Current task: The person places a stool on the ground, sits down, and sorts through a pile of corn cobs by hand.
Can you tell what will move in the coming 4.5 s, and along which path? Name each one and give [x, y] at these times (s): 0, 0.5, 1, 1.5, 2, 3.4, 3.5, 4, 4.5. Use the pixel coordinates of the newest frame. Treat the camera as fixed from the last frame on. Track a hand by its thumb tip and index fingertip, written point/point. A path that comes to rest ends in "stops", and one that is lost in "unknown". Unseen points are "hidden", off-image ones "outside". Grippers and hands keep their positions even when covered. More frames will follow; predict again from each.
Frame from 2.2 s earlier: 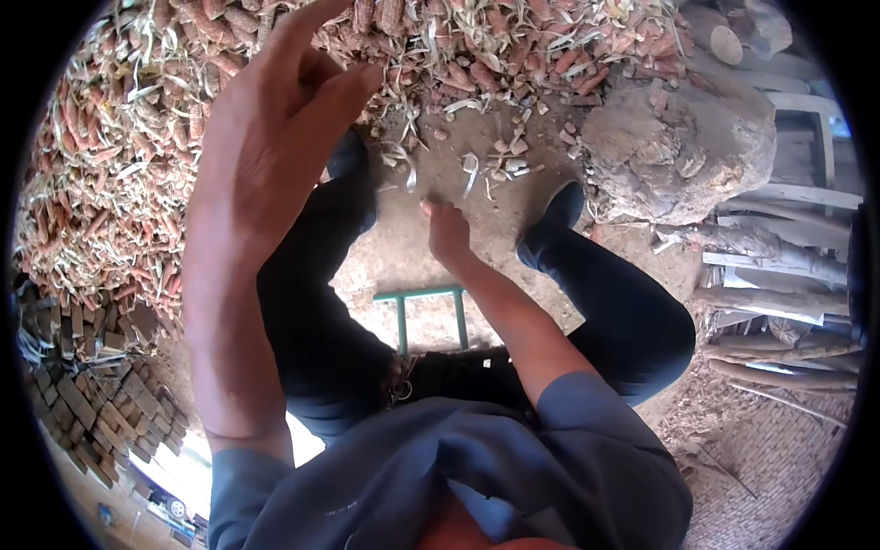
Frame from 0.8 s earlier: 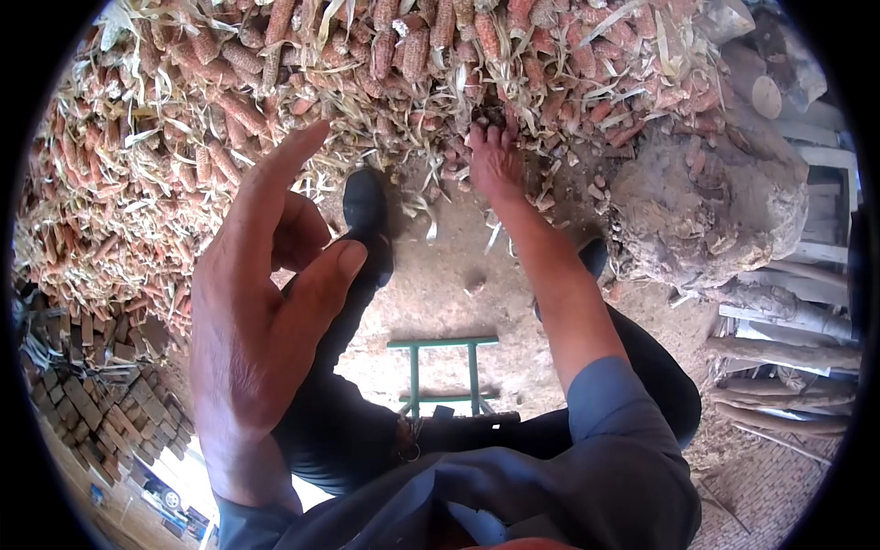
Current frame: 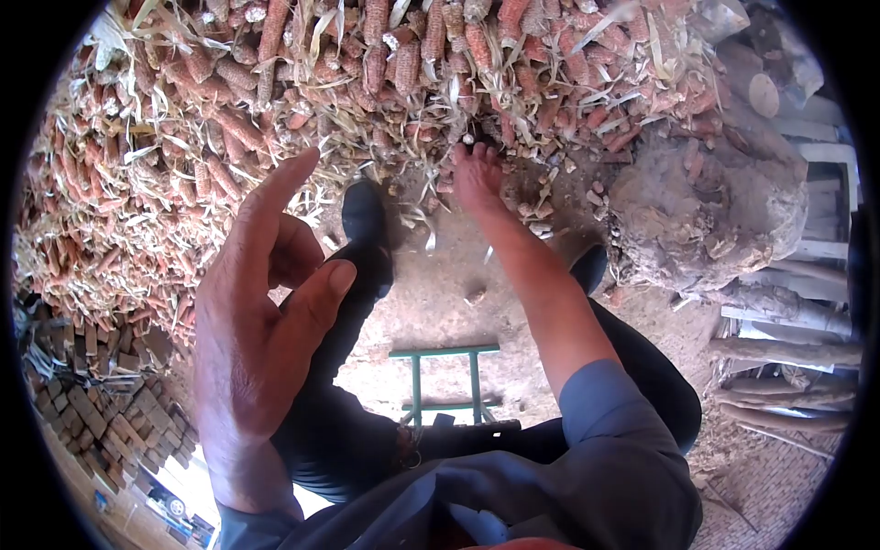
handful of husk and cob scraps: hidden [471, 155] [471, 151] [479, 207] [666, 146] hidden hidden hidden hidden
left hand: [335, 265]/[301, 164] [329, 271]/[299, 165] [337, 273]/[308, 166] [352, 286]/[327, 163] [367, 268]/[327, 158] [368, 247]/[342, 150] [372, 245]/[347, 147] [380, 246]/[356, 147] [375, 240]/[357, 146]
right hand: [463, 168]/[462, 153] [462, 173]/[458, 155] [454, 172]/[461, 153] [450, 206]/[468, 201] [690, 158]/[677, 131] [539, 124]/[562, 113] [537, 116]/[556, 109] [544, 102]/[549, 99] [516, 72]/[519, 69]

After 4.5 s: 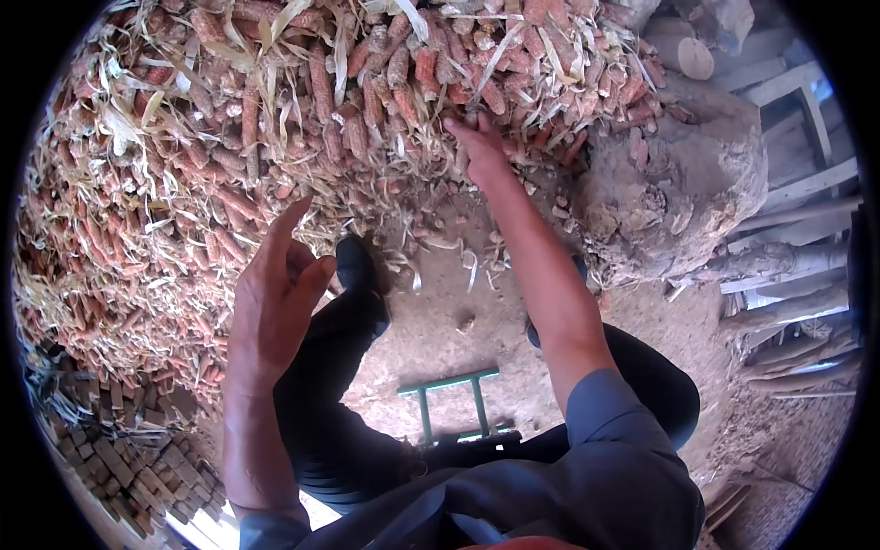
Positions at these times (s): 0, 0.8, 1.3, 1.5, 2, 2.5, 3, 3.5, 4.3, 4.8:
right hand: [446, 118]/[454, 113] [468, 211]/[487, 189] [477, 191]/[495, 173] [459, 161]/[476, 147] [448, 168]/[469, 159] [436, 185]/[450, 172] [469, 140]/[493, 132] [459, 139]/[493, 137] [499, 150]/[523, 135] [500, 147]/[529, 136]

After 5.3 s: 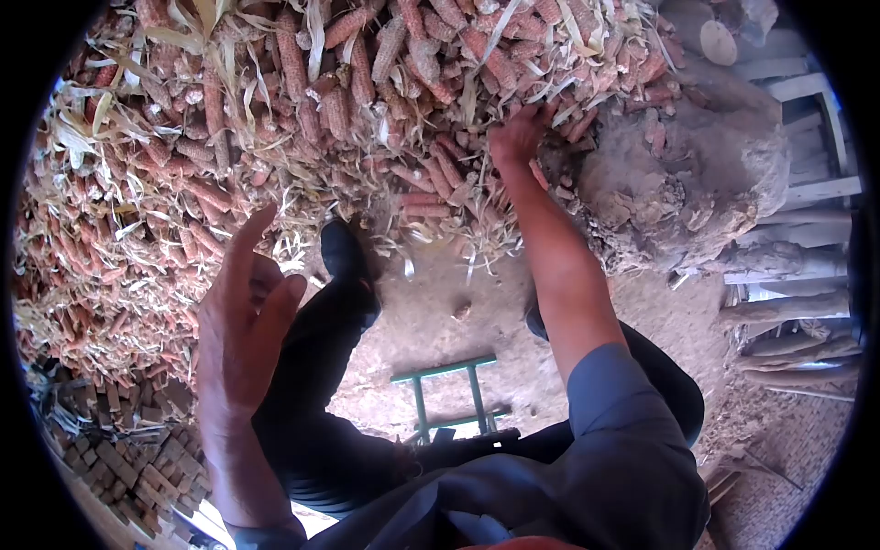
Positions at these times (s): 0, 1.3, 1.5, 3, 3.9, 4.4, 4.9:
left hand: [294, 288]/[271, 216] [337, 283]/[311, 207] [348, 280]/[324, 203] [299, 298]/[259, 218] [280, 274]/[239, 208] [282, 274]/[253, 211] [290, 290]/[264, 222]
right hand: [502, 125]/[533, 108] [472, 147]/[499, 112] [463, 155]/[483, 118] [455, 316]/[442, 292] [485, 308]/[489, 284] [491, 293]/[502, 277] [477, 245]/[493, 197]

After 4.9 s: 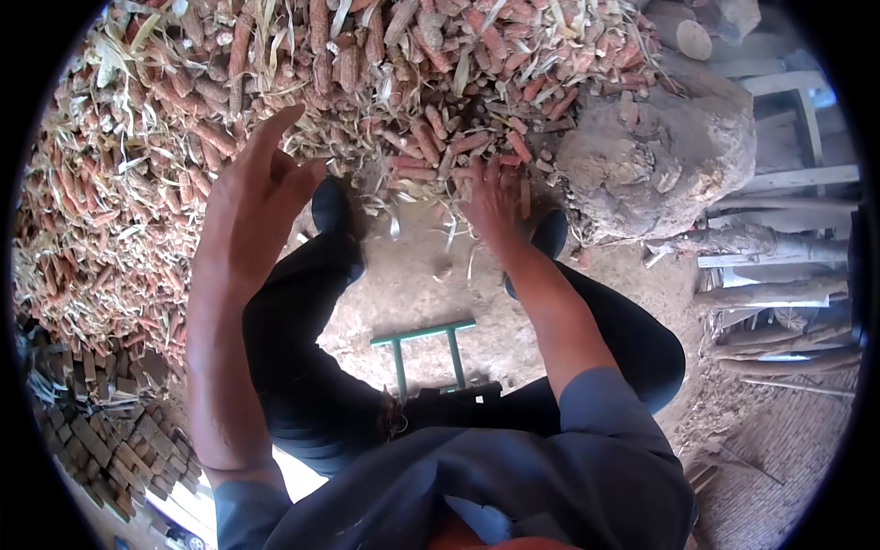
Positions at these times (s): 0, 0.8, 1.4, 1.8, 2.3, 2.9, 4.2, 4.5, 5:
bunch of dry husks and cob bits: [467, 192] [470, 175] [472, 176] [469, 176] [467, 210] hidden hidden hidden hidden
left hand: [313, 168]/[296, 117] [326, 167]/[314, 118] [328, 168]/[316, 119] [328, 168]/[316, 114] [328, 172]/[311, 108] [311, 168]/[288, 114] [321, 170]/[309, 120] [323, 174]/[314, 118] [316, 172]/[304, 118]
right hand: [462, 203]/[479, 159] [451, 189]/[466, 156] [455, 185]/[467, 162] [459, 186]/[469, 162] [451, 215]/[466, 195] unknown

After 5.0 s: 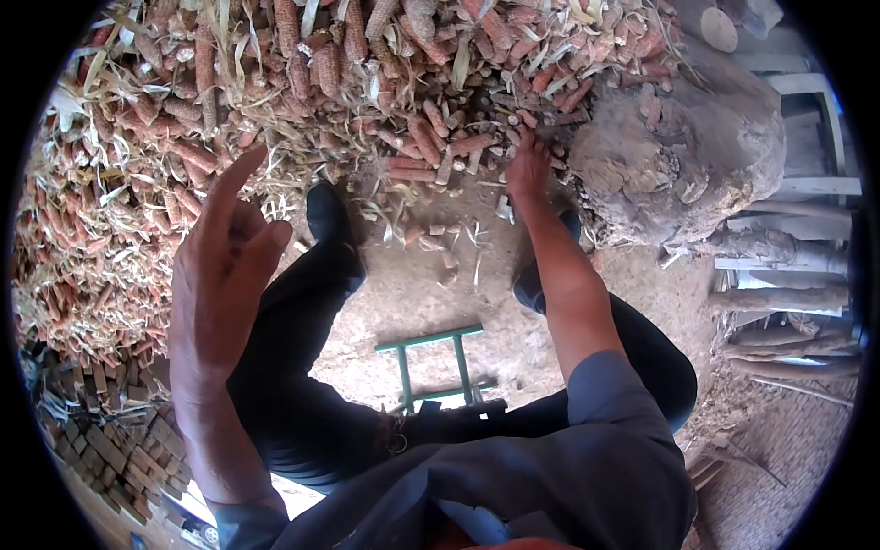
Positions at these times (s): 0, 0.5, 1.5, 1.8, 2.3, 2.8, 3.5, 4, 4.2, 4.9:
handful of reddish corn cobs: [523, 146] [501, 147] [455, 149] [453, 149] [458, 145] [461, 214] [536, 28] hidden hidden hidden
left hand: [276, 227]/[258, 158] [280, 225]/[265, 160] [282, 229]/[269, 163] [284, 231]/[271, 166] [281, 233]/[264, 163] [284, 242]/[255, 159] [250, 234]/[216, 164] [231, 223]/[206, 175] [243, 284]/[213, 218] [218, 296]/[192, 240]
right hand: [514, 154]/[527, 130] [495, 162]/[506, 137] [444, 169]/[446, 120] [445, 166]/[446, 124] [449, 155]/[463, 122] [444, 224]/[453, 206] [560, 25]/outside [567, 327]/[593, 261] [579, 320]/[598, 251] [613, 276]/[627, 197]

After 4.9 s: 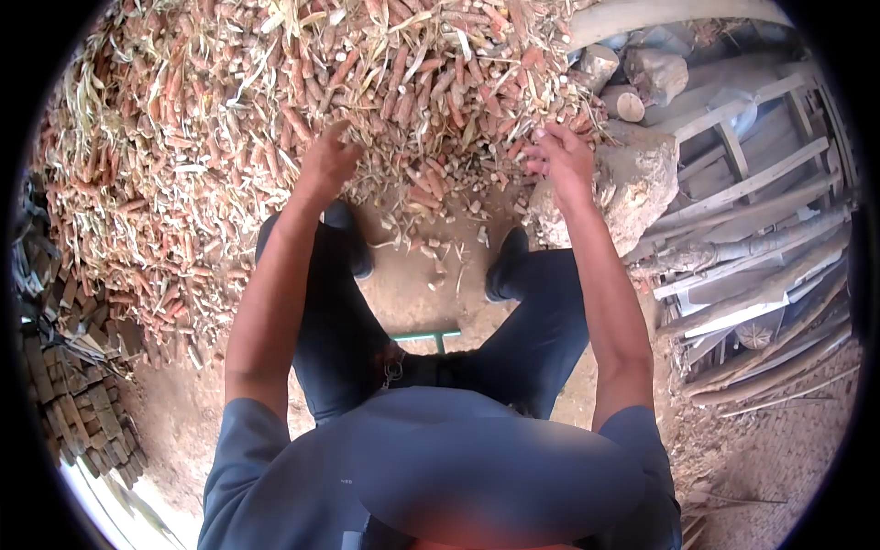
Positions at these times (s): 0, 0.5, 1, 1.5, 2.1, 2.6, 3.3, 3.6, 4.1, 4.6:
left hand: [360, 146]/[346, 125] [399, 127]/[382, 92] [425, 166]/[412, 136] [420, 170]/[410, 145] [421, 175]/[415, 147] [422, 171]/[414, 154] [422, 172]/[411, 159] [423, 170]/[411, 158] [421, 170]/[412, 161] [425, 169]/[418, 147]
right hand: [536, 134]/[542, 130] [509, 127]/[486, 136] [507, 141]/[488, 151] [509, 156]/[495, 161] [508, 156]/[496, 162] [507, 156]/[496, 158] [504, 155]/[493, 158] [505, 155]/[493, 157] [504, 156]/[496, 156] [497, 156]/[491, 157]

